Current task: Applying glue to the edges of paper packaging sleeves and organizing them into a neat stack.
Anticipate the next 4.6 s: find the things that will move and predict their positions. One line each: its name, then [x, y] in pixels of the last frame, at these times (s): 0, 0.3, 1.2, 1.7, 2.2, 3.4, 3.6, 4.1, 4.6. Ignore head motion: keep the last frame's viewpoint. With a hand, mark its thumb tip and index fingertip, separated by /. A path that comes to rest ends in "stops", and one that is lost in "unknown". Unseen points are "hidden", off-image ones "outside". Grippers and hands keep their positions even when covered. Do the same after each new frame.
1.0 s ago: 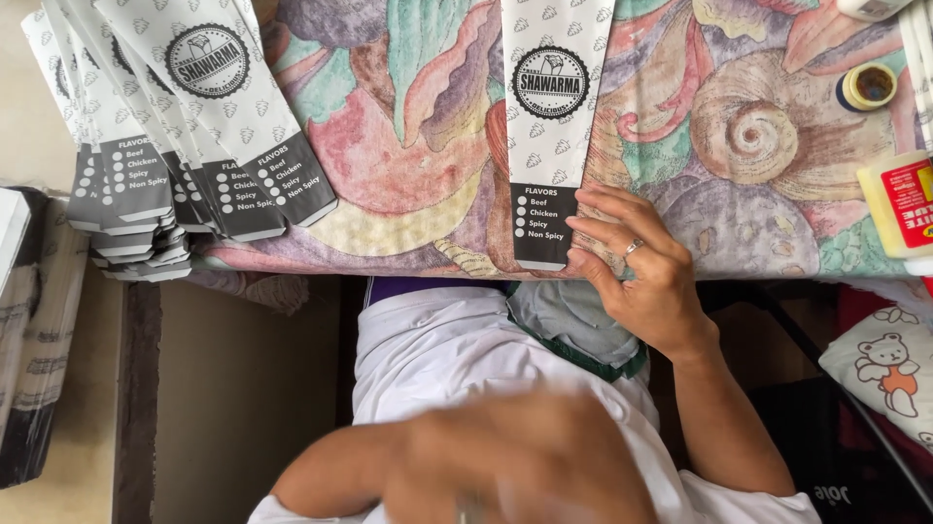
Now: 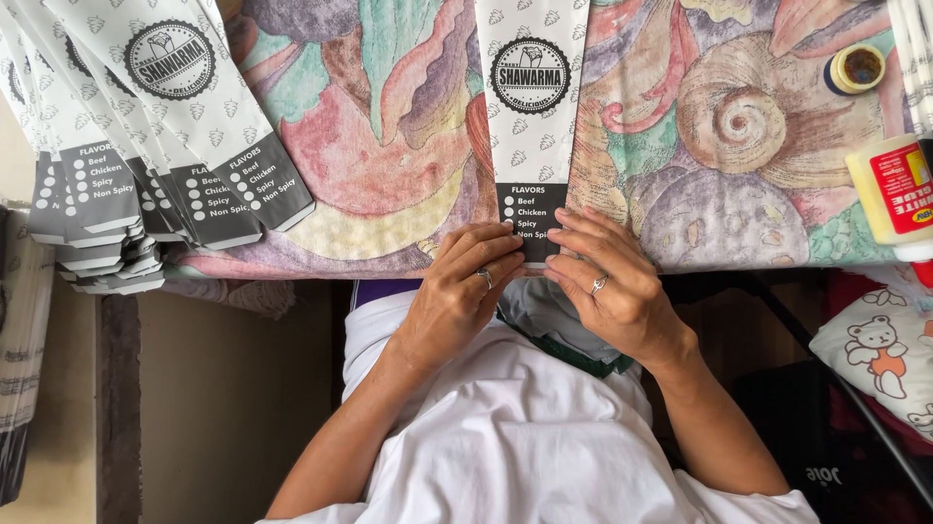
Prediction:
white and black shawarma paper sleeve: [531, 109] [530, 106] [529, 107] [523, 110] [476, 89] [579, 120] [668, 121] [694, 106] [694, 106]
white and black shawarma paper sleeve: [189, 90] [189, 90] [189, 90] [189, 90] [189, 90] [461, 124] [512, 129] [544, 125] [537, 113]
left hand: [526, 261]/[523, 257] [524, 251]/[521, 252] [538, 254]/[525, 248] [518, 249]/[522, 242] [349, 211]/[355, 155] [447, 238]/[488, 194] [485, 243]/[535, 204] [513, 263]/[523, 264] [543, 267]/[536, 257]
right hand: [541, 265]/[545, 263] [541, 250]/[555, 256] [542, 252]/[550, 240] [527, 254]/[546, 240] [515, 250]/[515, 228] [559, 262]/[556, 224] [649, 258]/[644, 222] [562, 267]/[561, 262] [546, 268]/[557, 253]

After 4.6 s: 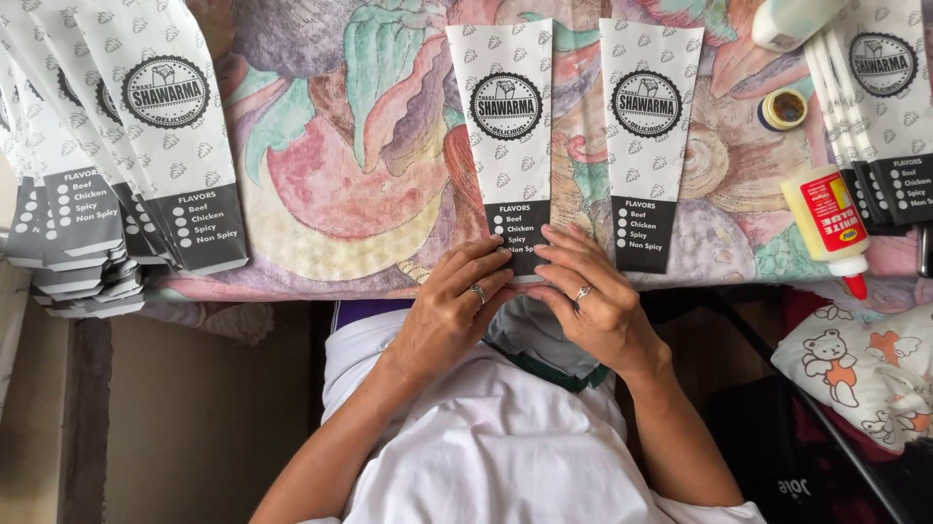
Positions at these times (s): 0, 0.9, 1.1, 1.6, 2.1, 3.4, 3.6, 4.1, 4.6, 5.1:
white and black shawarma paper sleeve: [646, 138] [646, 138] [646, 138] [653, 145] [720, 146] [714, 141] stops
white and black shawarma paper sleeve: [509, 143] [517, 142] [518, 148] [549, 149] [644, 146] stops
white and black shawarma paper sleeve: [178, 131] [178, 131] [178, 131] [178, 131] [178, 131] [348, 144] [464, 154] [506, 145] [512, 143] [527, 143]
bunch of shawarma paper sleeves: [114, 146] [114, 146] [114, 146] [114, 146] hidden [241, 151] [322, 149] [302, 142] stops
left hand: [518, 282]/[511, 273] [520, 266]/[515, 266] [506, 274]/[518, 265] [540, 268]/[559, 238] [627, 279]/[651, 245] [381, 221]/[347, 167] [471, 226]/[449, 173] [374, 229]/[376, 178] [526, 288]/[520, 272] [527, 275]/[522, 271]
right hand: [521, 283]/[530, 269] [534, 268]/[544, 268] [552, 269]/[550, 271] [651, 257]/[657, 229] [716, 252]/[721, 227] [720, 242]/[733, 229] [534, 280]/[528, 259] [535, 274]/[522, 243] [532, 288]/[541, 272] [541, 274]/[548, 275]

